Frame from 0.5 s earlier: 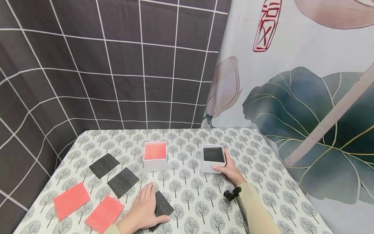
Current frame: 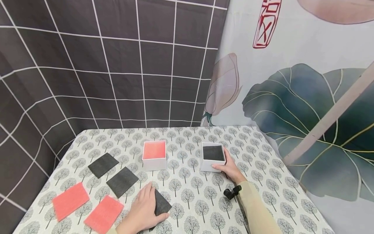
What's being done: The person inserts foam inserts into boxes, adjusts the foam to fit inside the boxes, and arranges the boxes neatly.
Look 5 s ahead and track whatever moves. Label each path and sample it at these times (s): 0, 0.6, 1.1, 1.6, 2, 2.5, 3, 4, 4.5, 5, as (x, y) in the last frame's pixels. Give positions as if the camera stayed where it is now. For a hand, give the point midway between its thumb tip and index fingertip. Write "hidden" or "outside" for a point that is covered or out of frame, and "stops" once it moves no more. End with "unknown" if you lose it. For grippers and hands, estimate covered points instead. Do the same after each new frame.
black foam sheet: (161, 206) (162, 205) (165, 201) (168, 193) (174, 183) (183, 174) (190, 168) (204, 156) (213, 154) (215, 153)
left hand: (163, 201) (164, 202) (169, 200) (173, 190) (180, 180) (189, 171) (196, 165) (209, 155) (217, 153) (221, 152)

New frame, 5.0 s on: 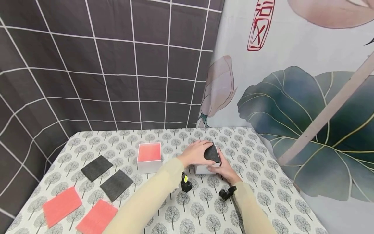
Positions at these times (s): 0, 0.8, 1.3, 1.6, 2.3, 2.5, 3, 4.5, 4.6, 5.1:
left hand: (216, 153) (218, 155) (218, 156) (218, 155) (212, 149) (204, 148) (202, 151) (213, 155) (214, 154) (218, 154)

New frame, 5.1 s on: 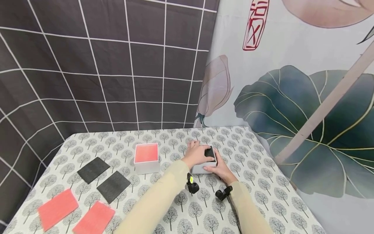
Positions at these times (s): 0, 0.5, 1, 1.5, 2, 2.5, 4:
left hand: (215, 153) (212, 152) (201, 148) (192, 157) (183, 168) (171, 179) (118, 188)

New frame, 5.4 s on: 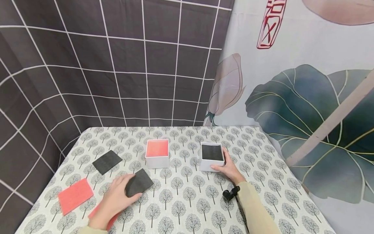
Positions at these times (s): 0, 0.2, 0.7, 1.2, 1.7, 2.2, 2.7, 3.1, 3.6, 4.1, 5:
black foam sheet: (139, 183) (141, 183) (149, 184) (158, 184) (168, 181) (179, 178) (186, 170) (192, 163) (202, 155) (208, 153) (212, 152)
left hand: (140, 185) (143, 186) (150, 188) (160, 189) (170, 185) (181, 180) (188, 174) (193, 166) (204, 159) (209, 156) (213, 153)

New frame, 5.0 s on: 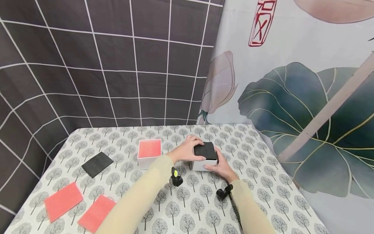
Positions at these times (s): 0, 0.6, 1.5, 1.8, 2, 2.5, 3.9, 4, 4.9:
left hand: (207, 153) (207, 153) (202, 150) (202, 150) (203, 151) (211, 152) (214, 150) (214, 149) (198, 155)

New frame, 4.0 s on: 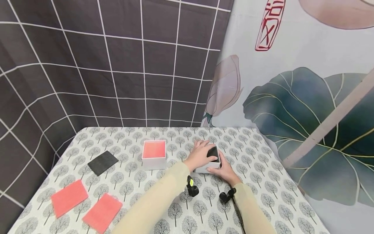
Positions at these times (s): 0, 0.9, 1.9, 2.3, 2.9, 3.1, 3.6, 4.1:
left hand: (218, 151) (203, 157) (175, 170) (160, 170) (141, 168) (137, 167) (124, 164) (115, 161)

